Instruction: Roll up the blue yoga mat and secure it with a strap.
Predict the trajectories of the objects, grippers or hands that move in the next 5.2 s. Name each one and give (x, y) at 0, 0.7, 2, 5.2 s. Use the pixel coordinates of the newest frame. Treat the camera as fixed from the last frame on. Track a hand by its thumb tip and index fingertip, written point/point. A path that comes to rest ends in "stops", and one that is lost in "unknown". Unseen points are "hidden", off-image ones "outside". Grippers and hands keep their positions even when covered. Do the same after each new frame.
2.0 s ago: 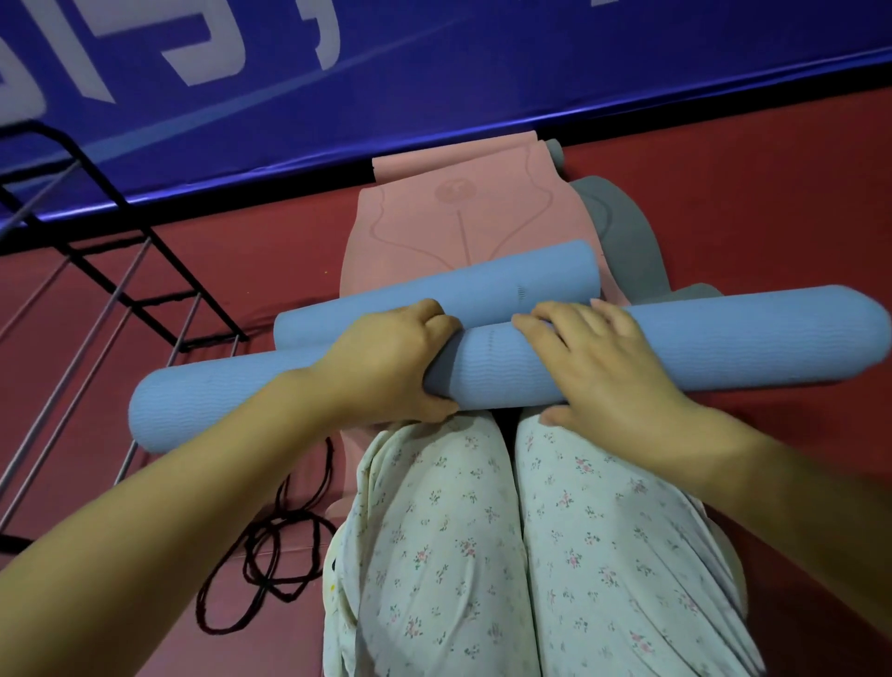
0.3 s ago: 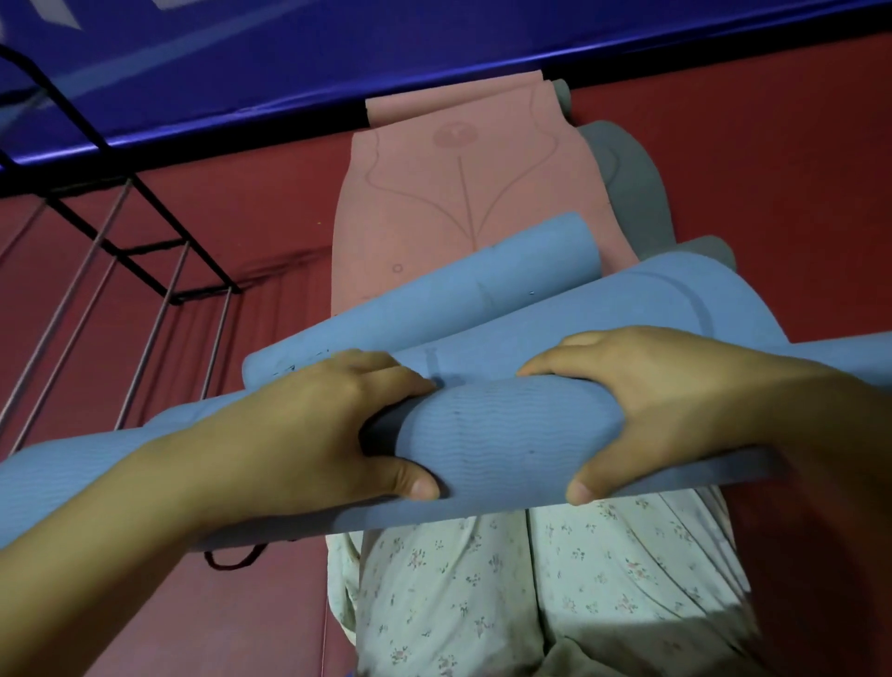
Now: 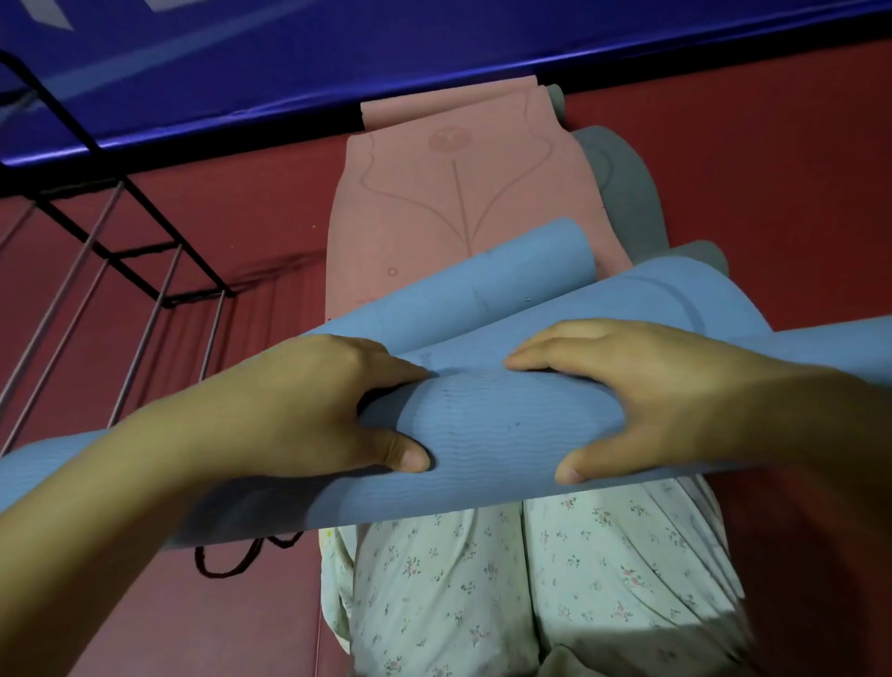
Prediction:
blue yoga mat: (481, 430) (461, 391) (470, 318) hidden
left hand: (435, 455)/(442, 374) (422, 372)/(420, 316) (436, 309)/(445, 284) unknown
right hand: (551, 492)/(486, 375) (522, 451)/(476, 337) (532, 380)/(512, 270) unknown

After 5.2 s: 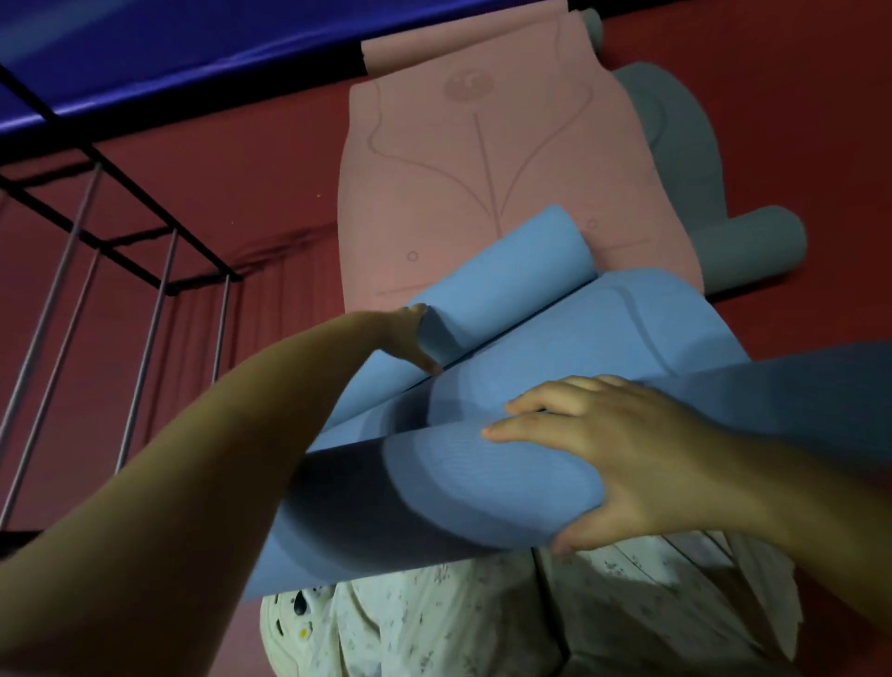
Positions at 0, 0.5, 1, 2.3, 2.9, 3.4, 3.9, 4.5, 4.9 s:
blue yoga mat: hidden hidden hidden (473, 436) (475, 390) (477, 363) (474, 338) (496, 535) (503, 537)

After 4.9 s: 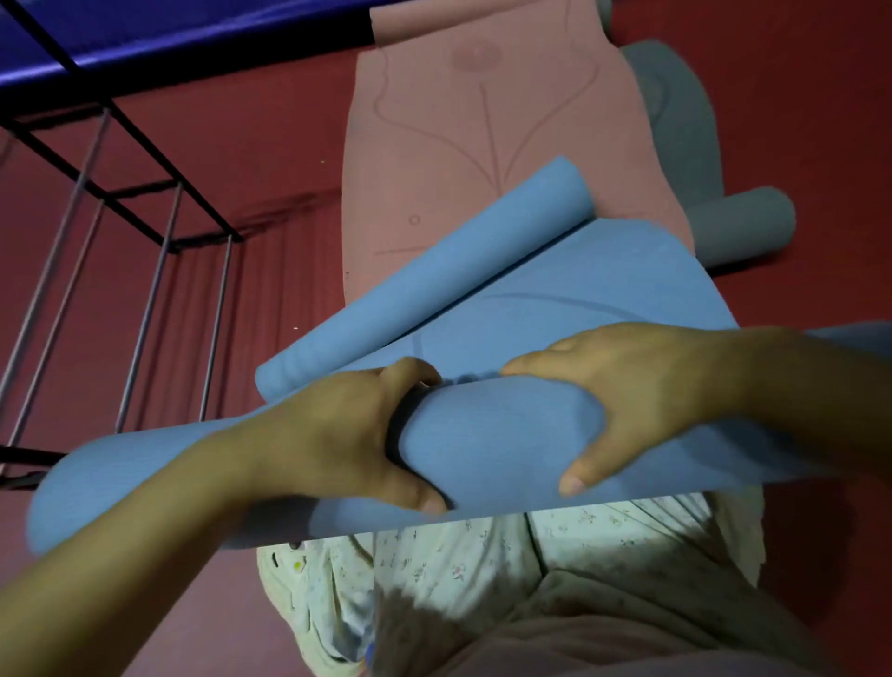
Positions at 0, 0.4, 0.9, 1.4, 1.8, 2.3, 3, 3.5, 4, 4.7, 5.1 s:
blue yoga mat: (495, 433) (477, 395) (480, 354) (471, 334) (469, 316) (460, 286) (479, 268) (481, 457) (462, 402) (443, 360) (446, 354)
left hand: (450, 517)/(455, 397) (421, 404)/(431, 369) (447, 354)/(428, 291) (452, 374)/(450, 278) (438, 316)/(447, 274) (398, 355)/(392, 243) (401, 338)/(391, 206) (406, 558)/(407, 410) (384, 449)/(430, 379) (387, 277)/(367, 236) (403, 465)/(390, 316)

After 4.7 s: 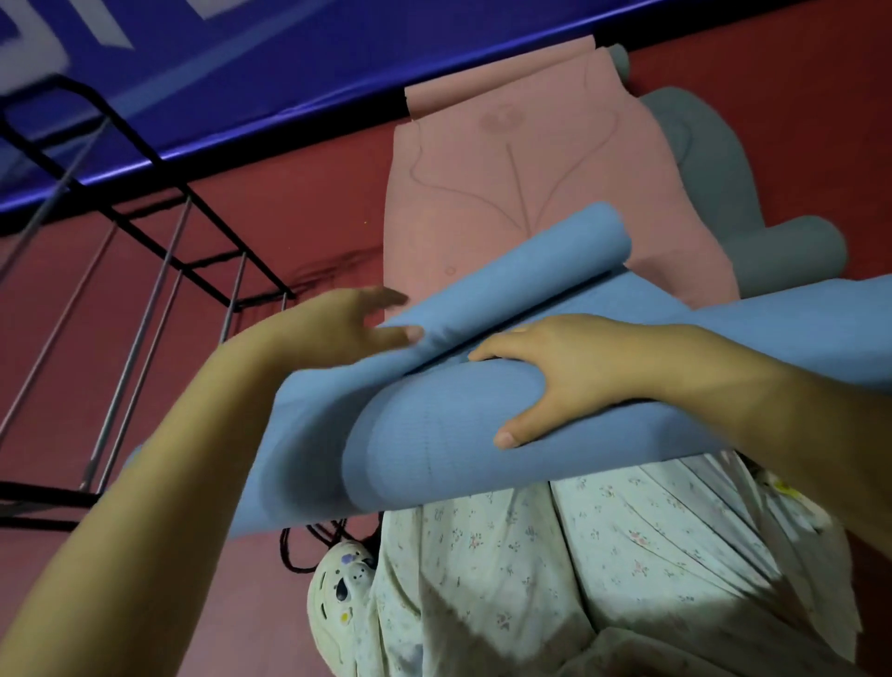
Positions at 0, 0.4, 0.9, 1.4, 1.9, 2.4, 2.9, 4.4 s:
blue yoga mat: (481, 412) (483, 406) (484, 370) (475, 355) (496, 488) (502, 486) (502, 427) (482, 441)
left hand: (427, 336)/(408, 298) (446, 516)/(431, 371) (439, 422)/(455, 330) (423, 436)/(408, 318) (434, 601)/(432, 445) (417, 401)/(412, 346) (356, 342)/(353, 299) (427, 536)/(397, 392)
right hand: (494, 444)/(464, 369) (483, 399)/(466, 356) (534, 470)/(501, 322) (514, 406)/(467, 292) (613, 594)/(557, 426) (557, 581)/(513, 413) (525, 456)/(474, 364) (606, 504)/(520, 362)

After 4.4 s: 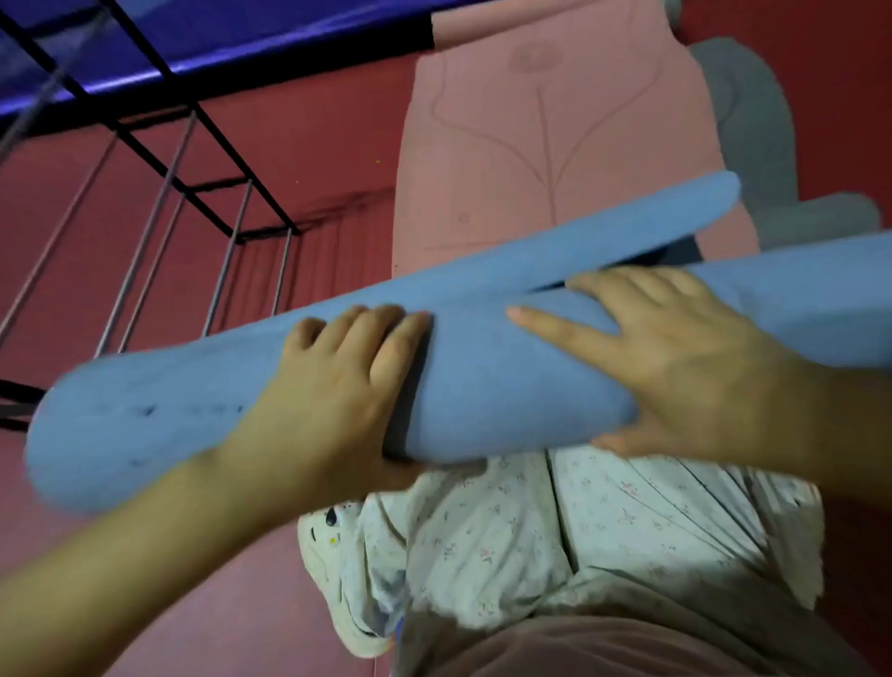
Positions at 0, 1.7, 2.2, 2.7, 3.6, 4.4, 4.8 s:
blue yoga mat: (488, 377) (457, 349) (467, 306) (400, 226) outside hidden hidden
left hand: (425, 463)/(406, 322) (389, 407)/(388, 278) unknown
right hand: (605, 450)/(536, 300) (462, 356)/(442, 319) (424, 352)/(396, 245) (463, 264)/(429, 134) (517, 267)/(568, 26) unknown

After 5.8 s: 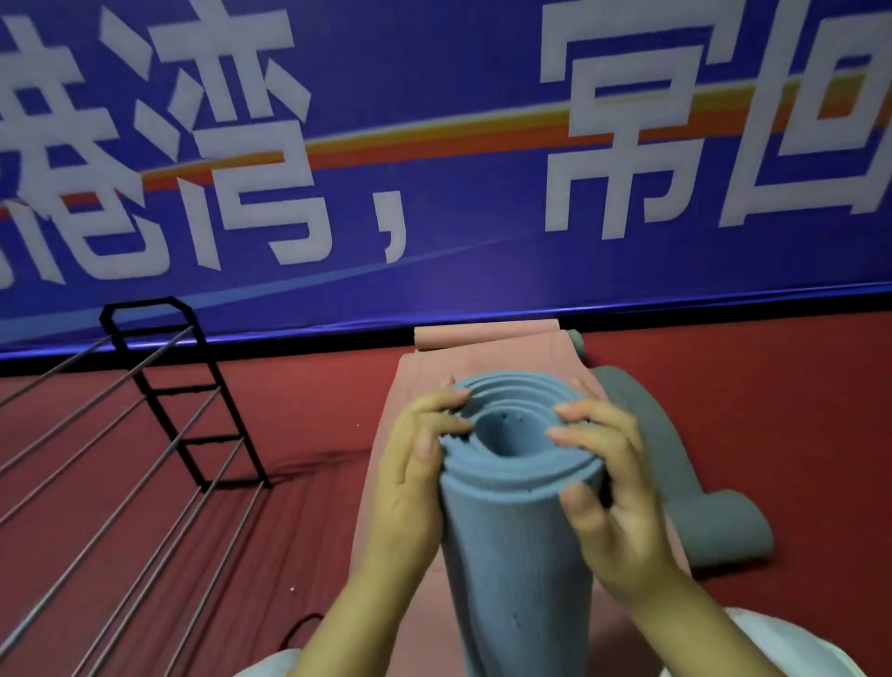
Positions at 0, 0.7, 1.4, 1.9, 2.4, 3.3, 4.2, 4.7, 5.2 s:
blue yoga mat: (520, 551) (539, 644) (381, 561) (256, 573) (220, 607) (316, 541) (527, 553) (517, 579) (495, 586)
black loop strap: outside outside outside outside outside (88, 468) (503, 383) (517, 453) (480, 519)
left hand: (437, 406)/(480, 417) (451, 416)/(493, 435) (228, 419)/(285, 405) (248, 634)/(239, 648) outside (195, 438)/(191, 432) (542, 454)/(517, 403) (509, 488)/(493, 433) (449, 492)/(458, 429)
right hand: (573, 452)/(546, 429) (529, 474)/(553, 451) (264, 430)/(308, 402) (117, 530)/(153, 498) (72, 587)/(113, 553) (247, 489)/(297, 457) (564, 316)/(585, 326) (578, 378)/(593, 390) (521, 451)/(523, 454)

